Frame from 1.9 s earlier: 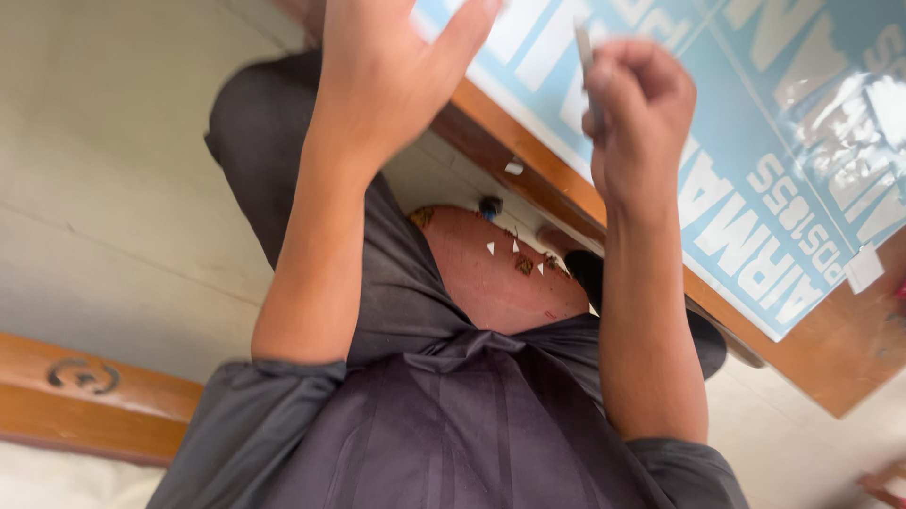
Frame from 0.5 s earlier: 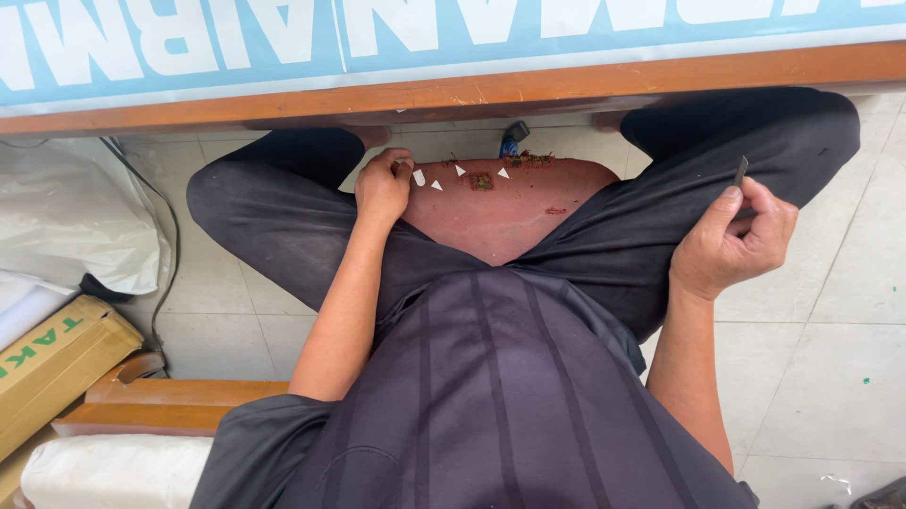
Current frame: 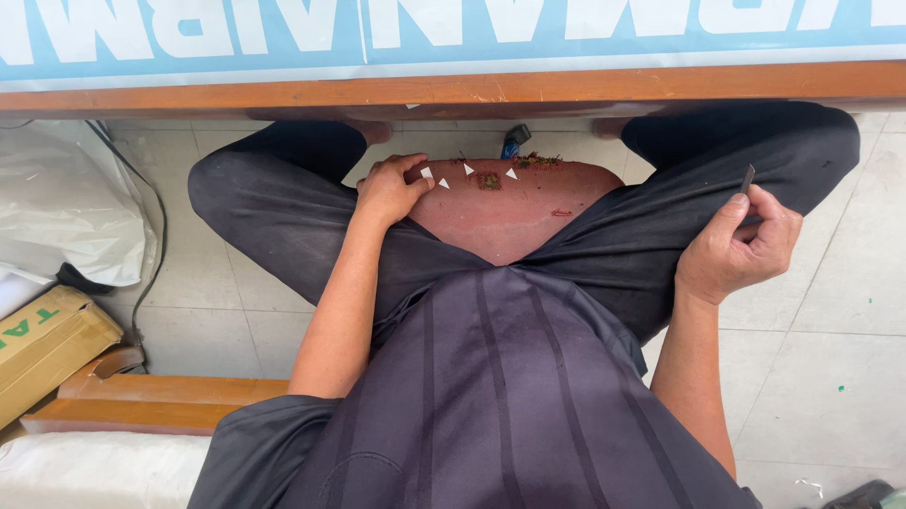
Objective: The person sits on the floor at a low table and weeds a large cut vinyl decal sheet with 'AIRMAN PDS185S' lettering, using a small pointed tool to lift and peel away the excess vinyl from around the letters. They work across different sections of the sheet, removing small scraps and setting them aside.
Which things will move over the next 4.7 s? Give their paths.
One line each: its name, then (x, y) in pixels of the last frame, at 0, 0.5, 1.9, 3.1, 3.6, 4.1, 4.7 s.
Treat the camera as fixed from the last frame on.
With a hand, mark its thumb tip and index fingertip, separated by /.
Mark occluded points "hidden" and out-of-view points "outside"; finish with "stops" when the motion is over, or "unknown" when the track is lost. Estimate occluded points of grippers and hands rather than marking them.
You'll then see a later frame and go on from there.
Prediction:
small metal cutter blade: (746, 182) (749, 182) hidden outside outside stops
right hand: (744, 198)/(745, 190) (747, 199)/(748, 191) outside outside outside stops

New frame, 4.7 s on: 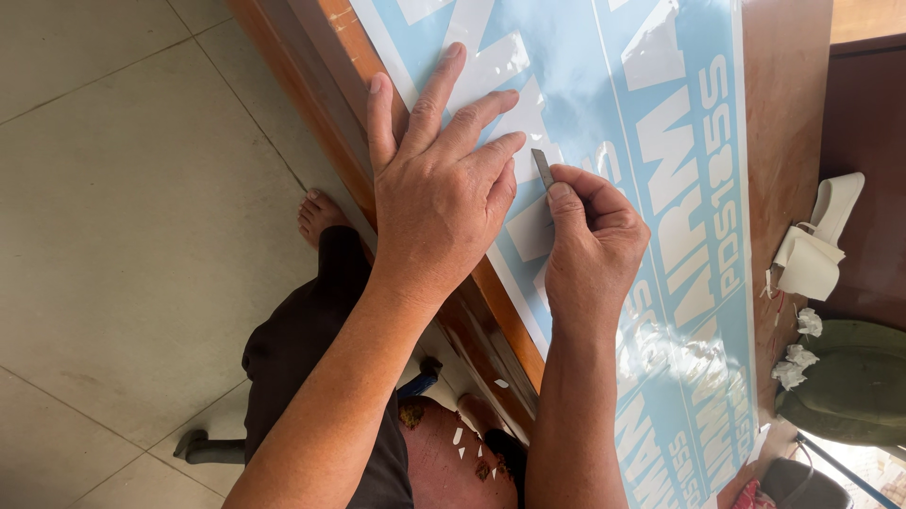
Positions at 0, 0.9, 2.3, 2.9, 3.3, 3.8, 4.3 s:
small metal cutter blade: (544, 171) (590, 163) (548, 157) stops
left hand: (511, 154)/(519, 149) (509, 149)/(520, 143) (517, 118)/(520, 125) (516, 119)/(517, 126) (515, 124)/(517, 126) (513, 124)/(514, 129) (494, 132)/(510, 132)
right hand: (559, 184)/(553, 172) (593, 181)/(590, 156) (559, 162)/(556, 164) (559, 162)/(555, 162) (559, 160)/(555, 162) (554, 159)/(553, 157) (552, 159)/(549, 155)

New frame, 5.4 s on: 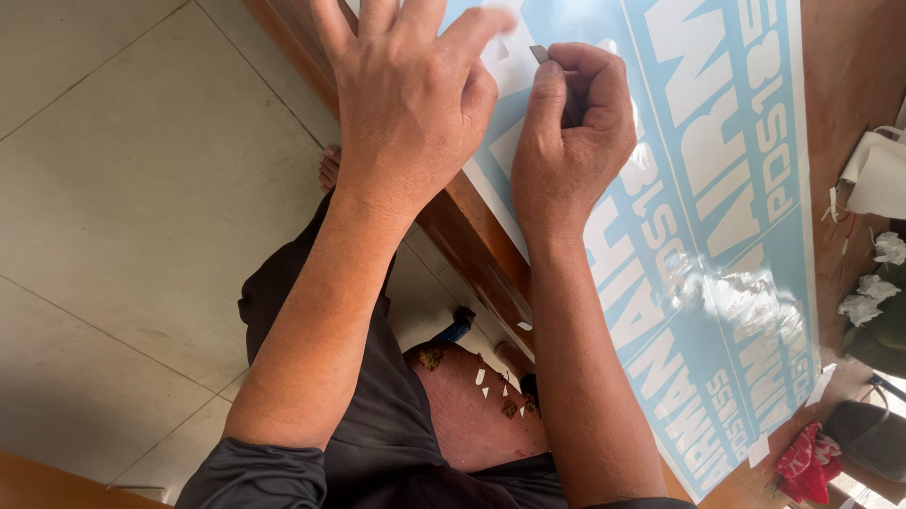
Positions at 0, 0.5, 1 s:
small metal cutter blade: (545, 59) (533, 66) (515, 68)
left hand: (453, 55)/(491, 27) (465, 65)/(493, 6) (477, 56)/(495, 44)
right hand: (557, 68)/(552, 64) (546, 72)/(539, 66) (536, 73)/(529, 70)

